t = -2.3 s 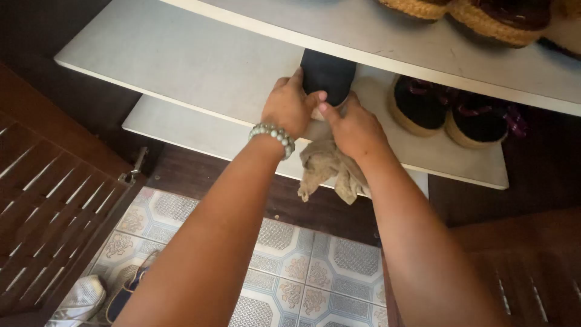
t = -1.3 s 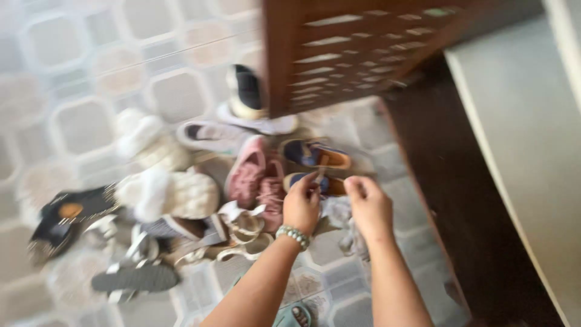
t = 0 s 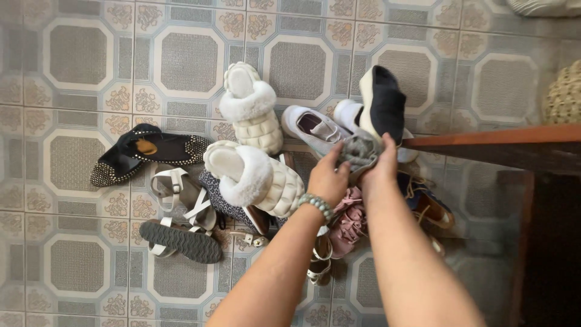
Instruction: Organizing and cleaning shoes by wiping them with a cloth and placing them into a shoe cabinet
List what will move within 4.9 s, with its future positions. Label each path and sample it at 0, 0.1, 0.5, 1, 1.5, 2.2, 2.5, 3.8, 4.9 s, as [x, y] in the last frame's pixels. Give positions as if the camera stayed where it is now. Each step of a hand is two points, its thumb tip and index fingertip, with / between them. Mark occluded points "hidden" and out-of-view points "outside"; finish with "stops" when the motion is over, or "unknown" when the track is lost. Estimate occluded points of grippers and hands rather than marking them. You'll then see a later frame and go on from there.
grey-beige wiping cloth: [356, 153] [355, 167] outside hidden hidden hidden hidden hidden hidden
black slip-on shoe with cream sole: [383, 104] [382, 113] [464, 260] hidden hidden hidden hidden hidden hidden
left hand: [347, 164]/[340, 141] [339, 172]/[331, 150] [361, 205]/[362, 182] unknown
right hand: [386, 133]/[364, 133] [384, 144]/[362, 142] [459, 290]/[441, 273] unknown

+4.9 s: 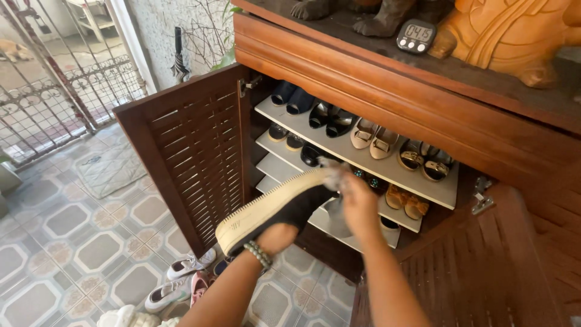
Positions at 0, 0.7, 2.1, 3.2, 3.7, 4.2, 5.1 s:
grey-beige wiping cloth: [336, 195] [321, 176] [335, 200] [318, 170] [345, 191] [321, 192] [301, 194]
black slip-on shoe with cream sole: [277, 211] [298, 212] [300, 167] [298, 217] [303, 218] [299, 203] [287, 189]
left hand: [279, 189]/[288, 175] [296, 193]/[305, 187] [275, 167]/[292, 164] [289, 200]/[308, 215] [287, 203]/[304, 223] [294, 203]/[301, 206] [273, 186]/[295, 189]
right hand: [343, 185]/[342, 172] [315, 195]/[318, 173] [321, 194]/[342, 174] [327, 186]/[322, 183] [343, 157]/[335, 163] [328, 195]/[326, 181] [300, 221]/[293, 201]

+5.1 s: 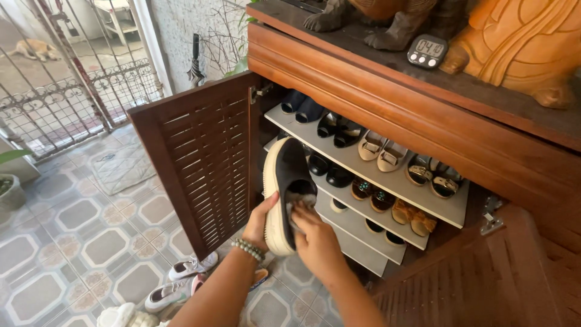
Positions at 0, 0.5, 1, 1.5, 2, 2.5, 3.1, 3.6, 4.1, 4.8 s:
grey-beige wiping cloth: [302, 202] [311, 235] [322, 263] [350, 271] [340, 298] [325, 298] [325, 264] [336, 247] [344, 239] [343, 237]
black slip-on shoe with cream sole: [289, 195] [295, 200] [298, 208] [291, 259] [311, 233] [338, 244] [347, 229] [348, 219] [351, 213] [350, 210]
left hand: [275, 192]/[298, 197] [287, 198]/[301, 202] [286, 206]/[294, 201] [279, 242]/[290, 253] [276, 229]/[302, 246] [332, 267]/[324, 250] [333, 231]/[329, 219] [341, 215]/[345, 200] [340, 211]/[340, 196] [333, 214]/[332, 195]
right hand: [300, 228]/[294, 208] [306, 207]/[305, 201] [316, 251]/[310, 243] [350, 233]/[341, 231] [344, 265]/[342, 267] [338, 278]/[335, 279] [342, 250]/[341, 252] [340, 232]/[362, 227] [346, 219]/[367, 214] [344, 218]/[367, 211]

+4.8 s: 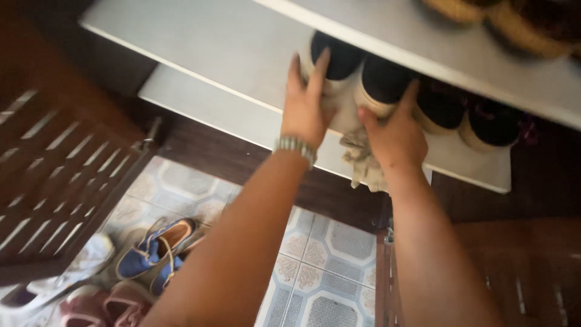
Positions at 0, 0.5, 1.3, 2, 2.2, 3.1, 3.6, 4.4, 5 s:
grey-beige wiping cloth: [363, 159] [287, 293] outside outside outside outside outside outside hidden
black slip-on shoe with cream sole: [334, 58] [316, 71] stops
black slip-on shoe with cream sole: [385, 84] [370, 96] stops
left hand: [331, 107]/[323, 51] outside/[136, 311] outside outside outside outside outside outside outside
right hand: [361, 111]/[420, 79] [271, 247]/[304, 209] outside outside outside outside outside outside unknown

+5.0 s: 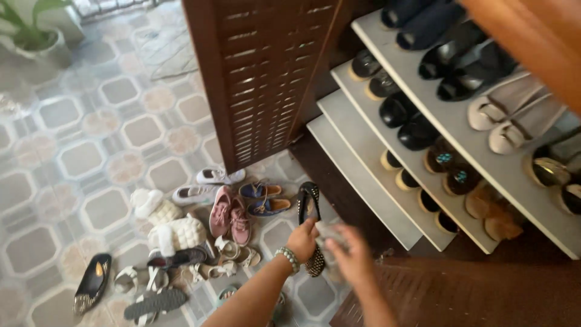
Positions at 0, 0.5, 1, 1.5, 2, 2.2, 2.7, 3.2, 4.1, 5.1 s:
grey-beige wiping cloth: [330, 245] [346, 187] [365, 182] [350, 192] [377, 182] [390, 183] [351, 223] [360, 213] [392, 188] [350, 260]
black studded flat shoe: [310, 227] [328, 217] [336, 194] [305, 152] [372, 146] [351, 162] [340, 126] [349, 112] [350, 159] [348, 139]
left hand: [321, 226]/[320, 225] [340, 210]/[341, 211] [349, 186]/[349, 189] [334, 148]/[327, 148] [352, 135]/[366, 137] [337, 130]/[350, 127] [307, 103]/[315, 100] [332, 112]/[348, 120] [330, 136]/[338, 142] [319, 103]/[332, 103]
right hand: [330, 241]/[334, 228] [355, 189]/[361, 178] [377, 160]/[380, 149] [355, 205]/[354, 183] [373, 211]/[376, 178] [393, 200]/[400, 169] [365, 210]/[382, 198] [368, 192]/[376, 173] [395, 190]/[410, 175] [342, 218]/[362, 207]

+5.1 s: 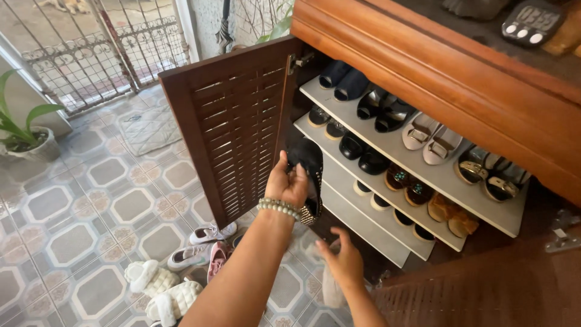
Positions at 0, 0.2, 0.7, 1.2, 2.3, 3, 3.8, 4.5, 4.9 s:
grey-beige wiping cloth: [332, 280] [318, 275] [299, 277] [307, 239] [328, 196] [280, 224] outside outside outside
black studded flat shoe: [307, 177] [309, 190] [304, 206] [312, 187] [327, 158] [318, 156] hidden hidden hidden
left hand: [280, 153]/[290, 151] [283, 162]/[294, 162] [282, 209]/[281, 201] [303, 216]/[300, 204] [325, 172]/[324, 164] [267, 229]/[262, 219] outside outside outside
right hand: [318, 243]/[333, 231] [304, 241]/[321, 222] [302, 240]/[298, 243] [311, 213]/[308, 217] [328, 174]/[334, 165] [283, 214]/[286, 211] outside outside outside

